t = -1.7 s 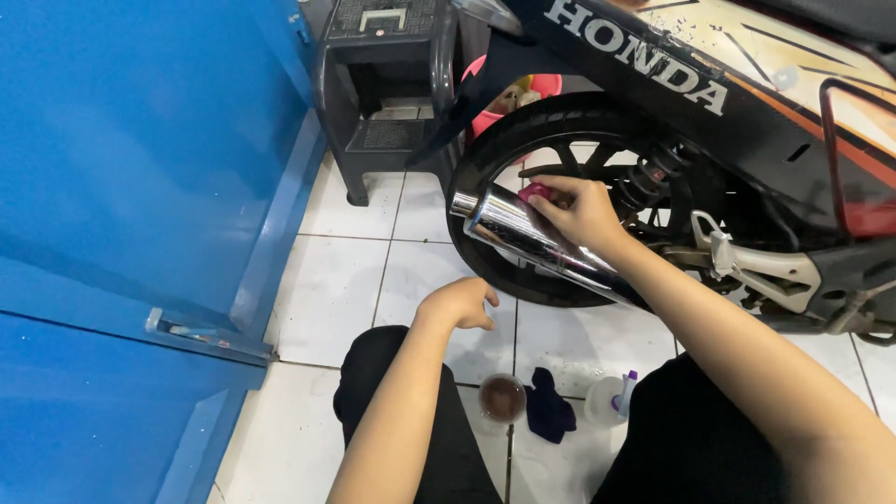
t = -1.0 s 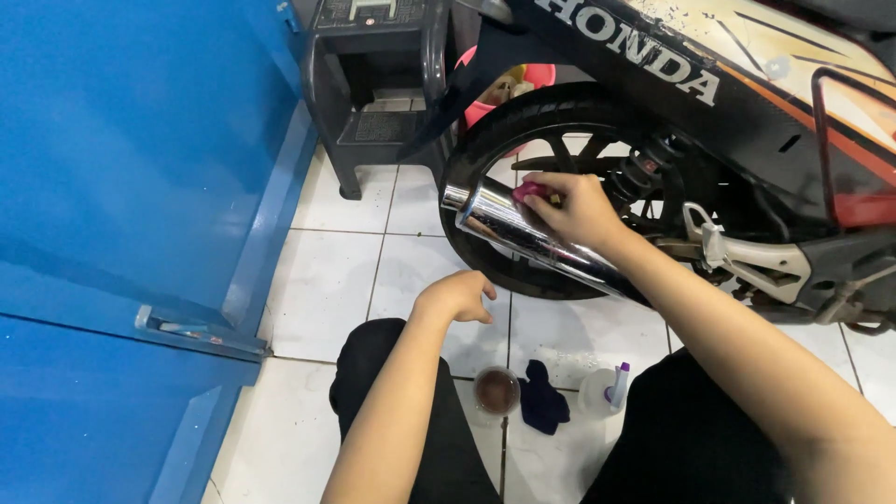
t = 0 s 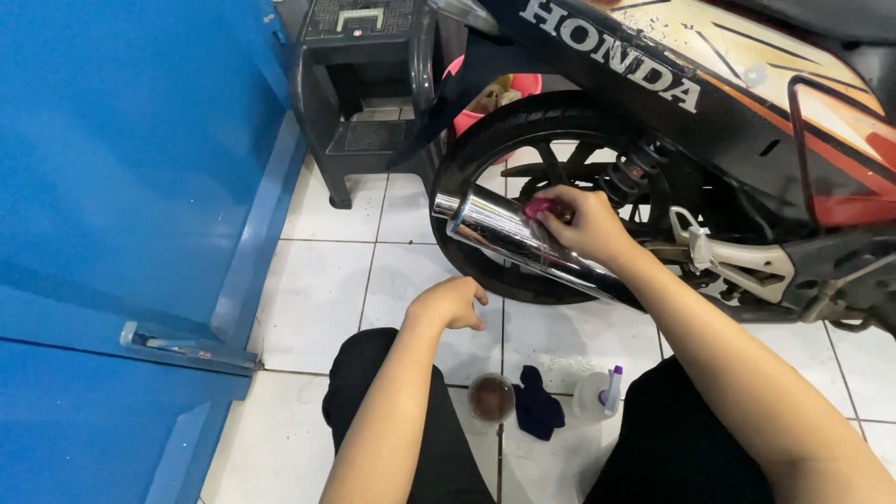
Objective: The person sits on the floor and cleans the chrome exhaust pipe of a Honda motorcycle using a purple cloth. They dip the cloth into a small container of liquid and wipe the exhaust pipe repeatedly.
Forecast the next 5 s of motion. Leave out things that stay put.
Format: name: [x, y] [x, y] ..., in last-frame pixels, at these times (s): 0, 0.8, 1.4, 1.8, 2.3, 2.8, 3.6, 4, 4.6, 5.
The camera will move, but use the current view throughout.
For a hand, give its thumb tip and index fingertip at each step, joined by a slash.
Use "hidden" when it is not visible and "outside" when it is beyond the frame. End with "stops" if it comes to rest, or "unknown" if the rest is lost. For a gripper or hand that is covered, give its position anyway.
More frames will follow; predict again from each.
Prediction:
small magenta-purple cloth: [539, 207] [549, 233] [575, 239] [589, 228] [592, 247] [620, 247] [643, 292] [660, 291] [636, 287] [628, 283]
right hand: [541, 214]/[536, 197] [553, 240]/[546, 222] [573, 249]/[570, 233] [583, 234]/[583, 220] [588, 255]/[584, 238] [621, 255]/[616, 242] [647, 307]/[654, 300] [663, 301]/[671, 292] [633, 300]/[637, 296] [628, 289]/[626, 277]

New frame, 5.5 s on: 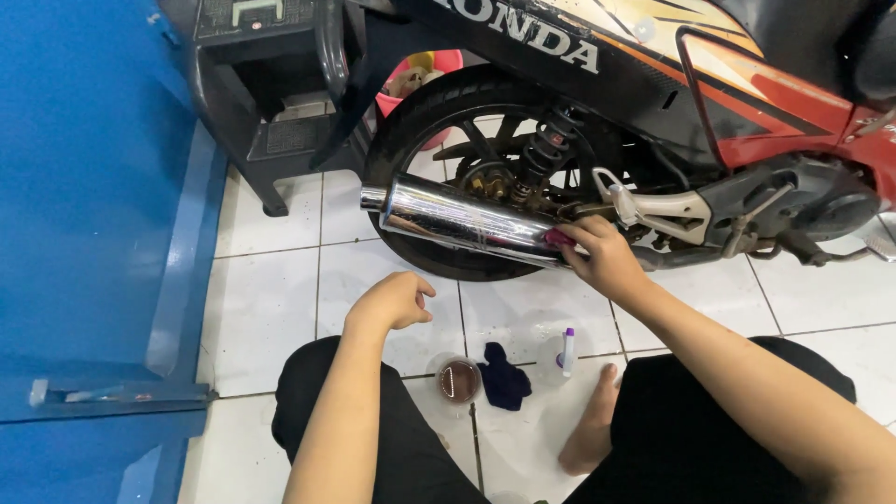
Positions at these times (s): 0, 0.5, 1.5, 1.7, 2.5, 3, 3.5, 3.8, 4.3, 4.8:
small magenta-purple cloth: [559, 238] [551, 238] [539, 242] [532, 236] [517, 228] [514, 217] [508, 222] [506, 217] [504, 226] [488, 223]
right hand: [561, 242]/[557, 230] [553, 240]/[553, 231] [542, 250]/[543, 242] [537, 244]/[533, 233] [519, 234]/[513, 221] [515, 224]/[512, 212] [508, 227]/[503, 217] [504, 223]/[502, 212] [500, 232]/[497, 219] [490, 231]/[483, 216]

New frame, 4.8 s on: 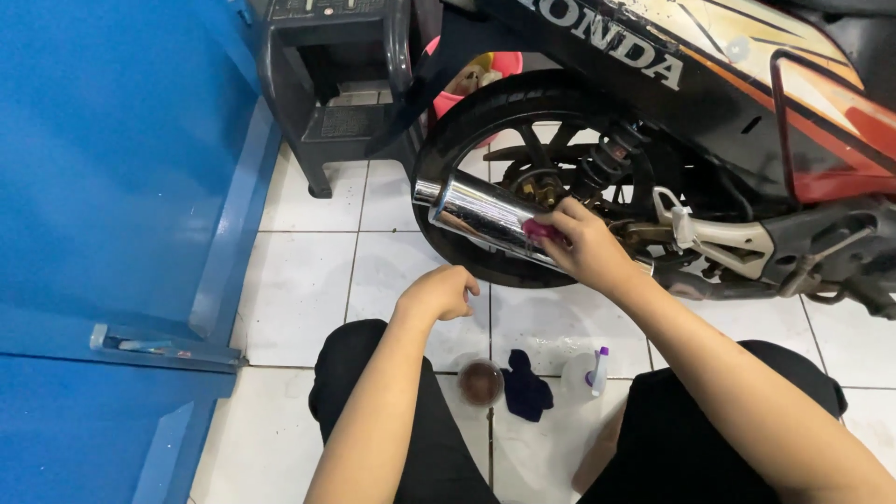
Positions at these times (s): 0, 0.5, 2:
small magenta-purple cloth: [540, 230] [539, 221] [517, 223]
right hand: [542, 237]/[536, 222] [541, 228]/[535, 213] [518, 229]/[512, 217]

